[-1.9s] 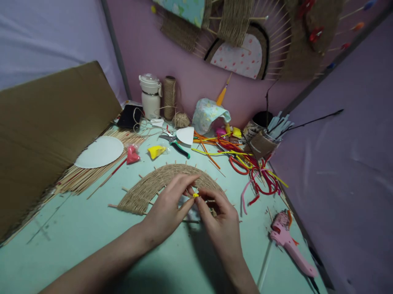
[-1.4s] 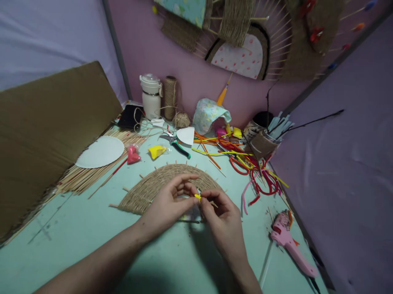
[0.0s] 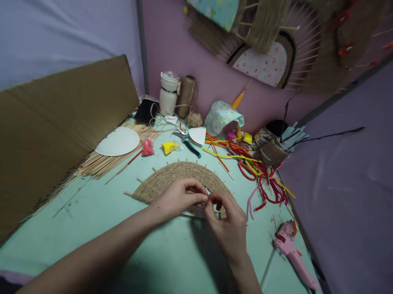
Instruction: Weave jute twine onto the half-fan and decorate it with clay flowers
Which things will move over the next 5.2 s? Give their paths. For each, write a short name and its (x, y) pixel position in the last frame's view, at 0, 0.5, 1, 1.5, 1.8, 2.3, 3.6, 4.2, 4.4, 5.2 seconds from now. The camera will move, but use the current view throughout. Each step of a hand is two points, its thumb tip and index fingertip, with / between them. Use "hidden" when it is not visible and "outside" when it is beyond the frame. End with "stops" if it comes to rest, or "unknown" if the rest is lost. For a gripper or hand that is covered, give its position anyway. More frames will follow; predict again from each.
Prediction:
small yellow clay piece: (202, 190) (194, 182) hidden hidden hidden hidden hidden (196, 198) hidden hidden
bag of yellow clay: (170, 148) (170, 148) (173, 146) (176, 145) (178, 143) (181, 146) (179, 149) stops
left hand: (208, 199)/(207, 197) (193, 182)/(198, 183) (177, 143)/(174, 142) (180, 151)/(173, 142) (182, 147)/(179, 140) (186, 148)/(184, 142) (184, 137)/(190, 130) (181, 175)/(206, 173) (179, 174)/(205, 172) (177, 174)/(208, 175)
right hand: (209, 201)/(206, 203) (213, 193)/(216, 194) (210, 148)/(212, 147) (187, 145)/(188, 145) (191, 143)/(192, 143) (192, 145)/(190, 145) (238, 175)/(229, 171) (201, 225)/(214, 194) (185, 237)/(200, 198) (188, 245)/(201, 202)

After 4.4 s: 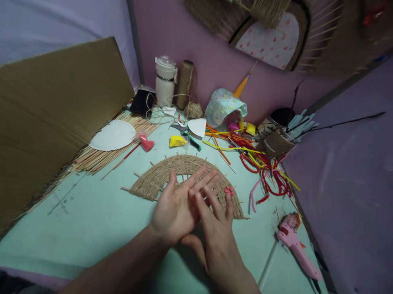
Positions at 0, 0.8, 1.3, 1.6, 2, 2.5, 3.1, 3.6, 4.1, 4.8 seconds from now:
small yellow clay piece: hidden hidden hidden (192, 202) (193, 202) hidden hidden (196, 205) (200, 203) (242, 189)
left hand: (176, 168)/(204, 165) (174, 168)/(208, 169) (188, 174)/(207, 173) (177, 169)/(204, 168) (179, 170)/(204, 170) (178, 171)/(205, 170) (179, 171)/(207, 171) (179, 171)/(210, 173) (181, 170)/(210, 173) (197, 178)/(214, 182)
right hand: (184, 233)/(199, 193) (186, 242)/(200, 198) (191, 240)/(200, 199) (187, 244)/(196, 198) (182, 257)/(196, 200) (181, 266)/(194, 201) (181, 268)/(191, 207) (183, 261)/(196, 204) (204, 229)/(206, 198) (243, 193)/(248, 178)

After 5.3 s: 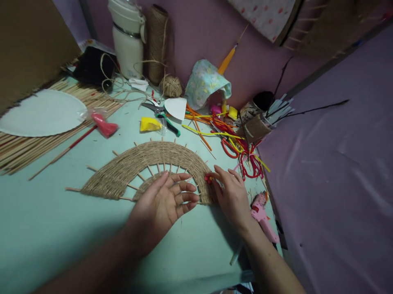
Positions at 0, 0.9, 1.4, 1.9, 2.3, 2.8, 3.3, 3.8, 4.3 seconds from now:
left hand: (171, 170)/(188, 176) (173, 173)/(188, 178) (173, 173)/(188, 178) (174, 173)/(188, 180) (188, 184)/(197, 190) (196, 193)/(199, 195) (197, 195)/(199, 195) stops
right hand: (216, 180)/(212, 167) (219, 185)/(215, 173) (216, 190)/(210, 176) (218, 191)/(214, 176) (216, 192)/(215, 176) (215, 193)/(213, 176) (212, 192)/(211, 174) (214, 194)/(214, 174) (211, 197)/(209, 178)

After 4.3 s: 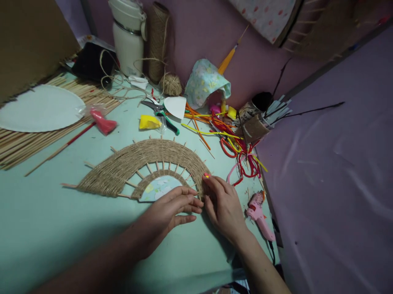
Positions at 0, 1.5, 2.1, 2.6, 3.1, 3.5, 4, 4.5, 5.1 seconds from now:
bag of red clay: (104, 123) (104, 123) (104, 123) (104, 123) (104, 123) (104, 123) (104, 123) (115, 121) (160, 171)
left hand: (194, 194)/(196, 194) (196, 196)/(197, 195) (197, 198)/(198, 195) (197, 200)/(196, 197) (187, 192)/(187, 185) (169, 178)/(172, 171) (97, 116)/(67, 103) (121, 127)/(114, 114) (165, 169)/(171, 160)
right hand: (209, 195)/(207, 177) (214, 197)/(213, 177) (208, 195)/(208, 174) (213, 195)/(213, 176) (192, 224)/(191, 208) (175, 228)/(169, 221) (172, 231)/(163, 232) (151, 233)/(140, 232) (176, 196)/(175, 184)

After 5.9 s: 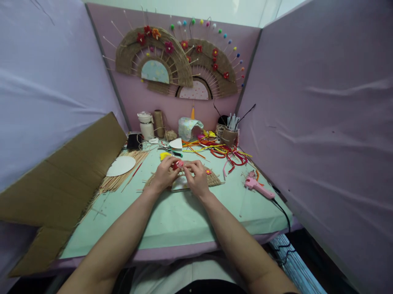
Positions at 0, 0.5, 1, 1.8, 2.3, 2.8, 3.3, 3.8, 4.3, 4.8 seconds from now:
bag of red clay: (178, 165) (181, 166) (181, 166) (180, 165) (165, 166) (150, 167) stops
small red clay piece: hidden hidden hidden (189, 168) (186, 166) (186, 168) (176, 166) (167, 166) stops
left hand: (181, 165)/(181, 161) (183, 169)/(184, 163) (182, 168)/(184, 162) (178, 165)/(180, 160) (163, 158)/(162, 155) (186, 169)/(189, 167) (176, 160)/(178, 159) (168, 153)/(168, 163) (170, 161)/(171, 155) (167, 163)/(169, 156)
right hand: (185, 167)/(183, 168) (185, 167)/(184, 165) (185, 167)/(184, 166) (189, 166)/(189, 168) (185, 166)/(184, 166) (186, 165)/(186, 174) (191, 161)/(184, 169) (182, 168)/(177, 177) (175, 176)/(173, 184) (175, 177)/(173, 185)

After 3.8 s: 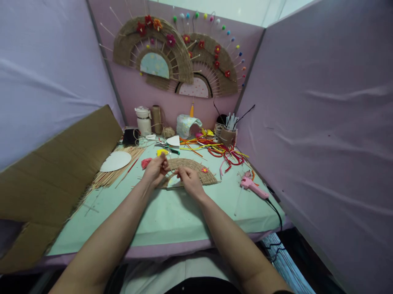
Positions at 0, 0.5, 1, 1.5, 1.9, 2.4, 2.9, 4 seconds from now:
small red clay piece: (164, 163) (168, 160) (165, 162) (172, 159) hidden hidden hidden hidden
left hand: (166, 150)/(165, 160) (168, 158)/(168, 152) (163, 160)/(167, 153) (164, 152)/(171, 144) (163, 154)/(176, 148) (158, 154)/(176, 149) stops
right hand: (179, 166)/(174, 174) (172, 174)/(170, 182) (172, 174)/(170, 182) (184, 160)/(181, 153) (174, 177)/(174, 160) (173, 177)/(171, 161) (174, 176)/(172, 162) (173, 183)/(171, 165)

